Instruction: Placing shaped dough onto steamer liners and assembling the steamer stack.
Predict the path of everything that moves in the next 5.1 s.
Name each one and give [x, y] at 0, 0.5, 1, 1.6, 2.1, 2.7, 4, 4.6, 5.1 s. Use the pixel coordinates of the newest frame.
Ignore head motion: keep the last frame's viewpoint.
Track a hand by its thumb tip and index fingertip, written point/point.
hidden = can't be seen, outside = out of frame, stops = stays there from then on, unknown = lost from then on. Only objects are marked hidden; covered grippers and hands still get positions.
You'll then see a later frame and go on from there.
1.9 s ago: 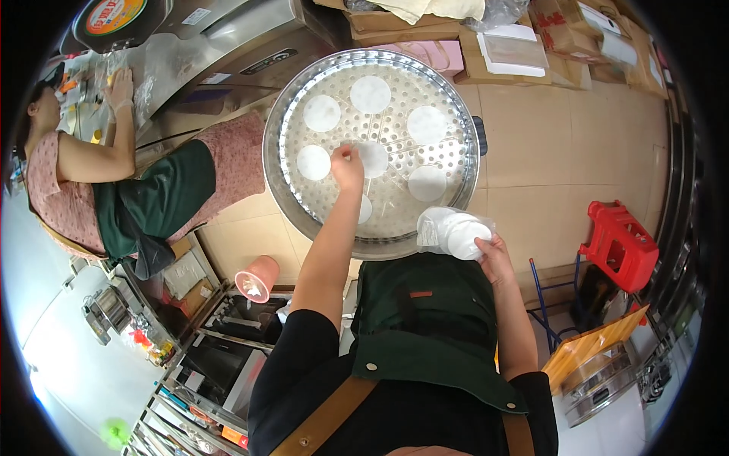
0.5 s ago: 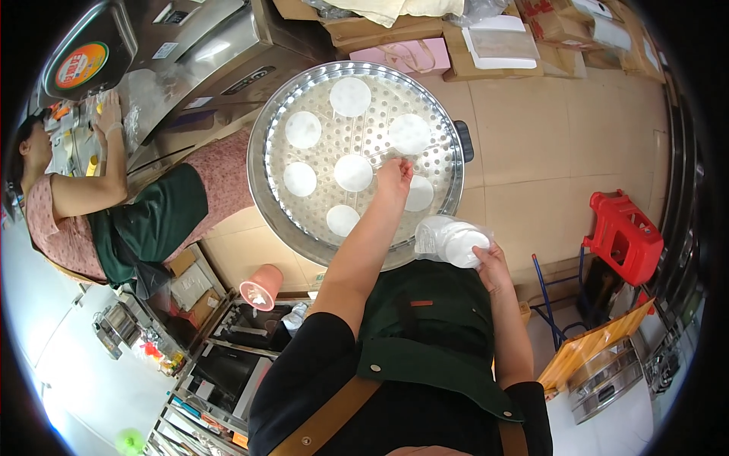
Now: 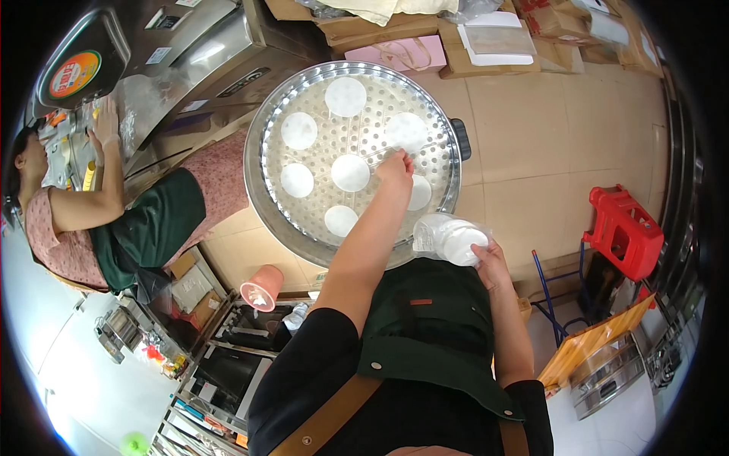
plastic bag of white liners: [451, 239] [454, 239] [457, 240] [455, 243] [454, 231] [451, 237] [323, 238] [204, 82] [186, 62]
round white steamer liner: [415, 193] [415, 193] [414, 192] [423, 172] stops
round white steamer liner: hidden hidden hidden hidden [433, 221] [405, 224] hidden [391, 223] [391, 223]
left hand: [403, 150]/[403, 152] [396, 134]/[394, 136] [403, 187]/[397, 176] [410, 162]/[406, 161] [416, 220]/[418, 213] [390, 219]/[388, 217] [333, 241]/[325, 224] [220, 82]/[219, 80] [205, 56]/[205, 54]
right hand: [473, 245]/[473, 229] [474, 245]/[475, 230] [477, 247]/[477, 231] [475, 250]/[475, 234] [475, 236]/[472, 222] [472, 245]/[471, 229] [349, 222]/[342, 206] [420, 227]/[417, 214] [424, 236]/[420, 228]

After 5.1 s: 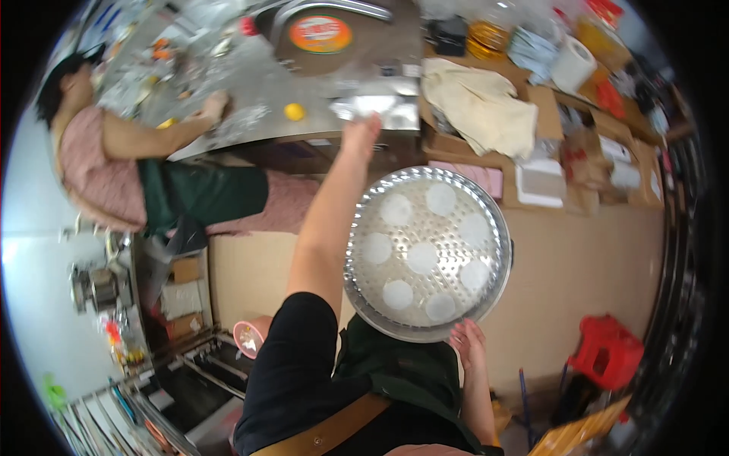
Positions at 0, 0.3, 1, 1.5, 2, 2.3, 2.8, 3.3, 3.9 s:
left hand: [371, 111]/[367, 108] [333, 287]/[332, 283] [282, 367]/[285, 365] [275, 350]/[279, 350] [238, 329]/[241, 330] [182, 282]/[184, 283] [158, 202]/[152, 193] [170, 143]/[167, 127] [173, 143]/[174, 132]
right hand: [467, 324]/[463, 319] [486, 300]/[482, 298] [339, 289]/[344, 279] [324, 280]/[331, 275] [222, 263]/[223, 255] [198, 251]/[201, 243] [165, 186]/[164, 172] [172, 140]/[168, 126] [176, 135]/[176, 130]

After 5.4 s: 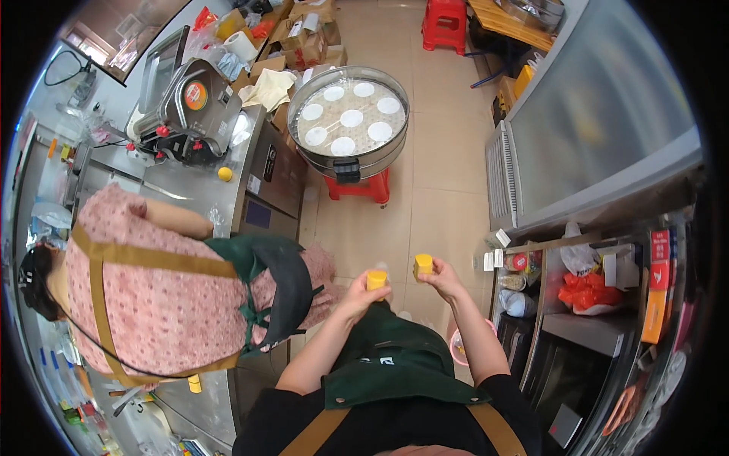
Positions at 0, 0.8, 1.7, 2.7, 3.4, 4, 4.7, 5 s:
cut yellow dough piece: [376, 279] [351, 159] [348, 120] [333, 92] stops
cut yellow dough piece: [424, 263] [385, 104] [362, 88] stops
round yellow dough ball: [226, 173] [226, 173] [226, 173] [226, 173] [220, 207] [355, 121] [349, 116] [349, 116]
left hand: [389, 289]/[385, 275] [365, 174]/[350, 167] [360, 130]/[345, 129] [319, 112]/[302, 103] [230, 200]/[216, 215] [366, 129]/[353, 127] [374, 155]/[350, 156] [411, 280]/[395, 296]
right hand: [417, 277]/[418, 260] [386, 115]/[388, 101] [370, 103]/[370, 89] [412, 123]/[409, 113] [394, 136]/[390, 128] [409, 132]/[405, 125] [408, 145]/[403, 137] [402, 228]/[391, 222]

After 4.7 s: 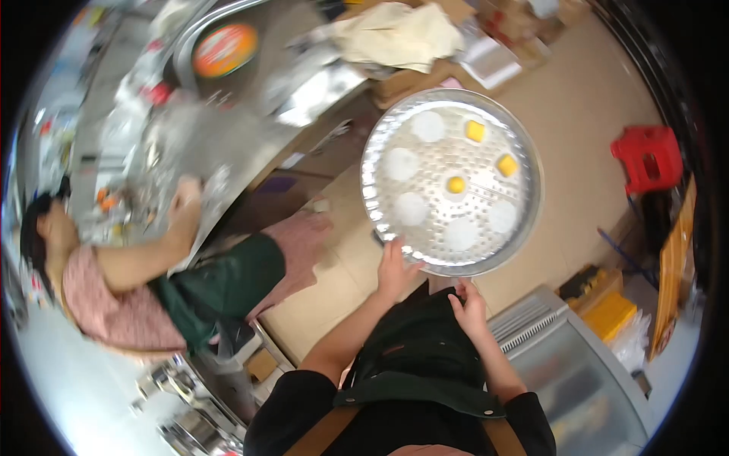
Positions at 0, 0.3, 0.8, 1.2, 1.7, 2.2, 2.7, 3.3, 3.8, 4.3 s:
cut yellow dough piece: hidden hidden [149, 269] [149, 269] [149, 269] [160, 261] [157, 271] [207, 331] [291, 362] [339, 312]
cut yellow dough piece: hidden hidden [151, 263] [151, 263] [151, 263] [164, 255] [159, 265] [245, 339] [347, 368] [435, 304]
left hand: [420, 261]/[401, 236] [335, 360]/[318, 354] [284, 380]/[276, 378] [221, 358]/[212, 356] [166, 285]/[151, 278] [170, 266]/[163, 253] [169, 272]/[161, 265] [215, 334]/[213, 320] [294, 363]/[298, 346] [342, 316]/[344, 294]
right hand: [452, 296]/[461, 281] [363, 340]/[363, 325] [289, 371]/[278, 363] [226, 356]/[216, 348] [163, 277]/[154, 268] [171, 254]/[168, 249] [166, 265]/[164, 262] [243, 338]/[253, 331] [341, 359]/[357, 354] [421, 300]/[440, 292]

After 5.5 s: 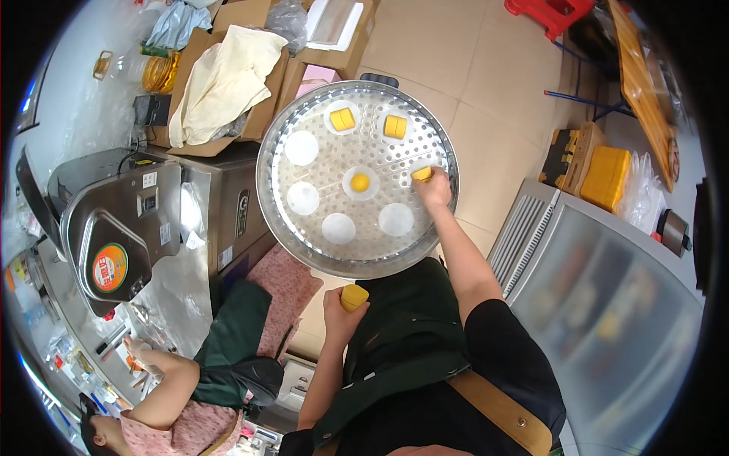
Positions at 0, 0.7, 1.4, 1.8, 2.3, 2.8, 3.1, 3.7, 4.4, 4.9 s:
cut yellow dough piece: [353, 298] [393, 234] [393, 224] stops
cut yellow dough piece: [196, 373] [196, 373] [196, 373] [196, 373] [196, 373] [196, 373] [196, 373] [196, 373] [203, 365] [242, 391]
left hand: [365, 305]/[347, 292] [390, 244]/[390, 226] [396, 242]/[383, 216] [366, 324]/[344, 316] [378, 398]/[371, 400] [336, 412]/[330, 414] [294, 414]/[287, 415] [212, 374]/[196, 374] [212, 362]/[202, 359] [213, 371]/[210, 366]
right hand: [416, 181]/[431, 171] [421, 257]/[435, 235] [428, 282]/[439, 262] [397, 304]/[396, 287] [374, 374]/[363, 367] [347, 435]/[336, 429] [307, 444]/[294, 438] [211, 372]/[197, 371] [205, 360]/[201, 358] [244, 395]/[241, 387]

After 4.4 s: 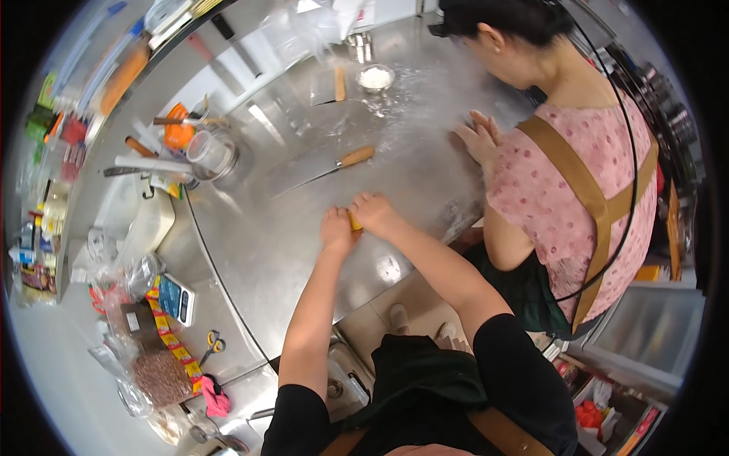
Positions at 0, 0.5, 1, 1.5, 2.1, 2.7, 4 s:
cut yellow dough piece: [345, 222] [341, 245] [493, 374] [592, 307] [618, 234] [614, 251] [569, 179]
cut yellow dough piece: [358, 219] [401, 304] [535, 357] [609, 310] [628, 207] [578, 160] [580, 155]
left hand: [360, 234]/[347, 216] [348, 246]/[336, 240] [484, 373]/[483, 372] [587, 306]/[583, 306] [617, 236]/[610, 236] [613, 253]/[606, 259] [567, 180]/[560, 183]
right hand: [364, 218]/[360, 211] [392, 316]/[396, 299] [527, 359]/[529, 351] [603, 313]/[605, 305] [625, 214]/[626, 203] [580, 164]/[576, 156] [629, 222]/[627, 213]

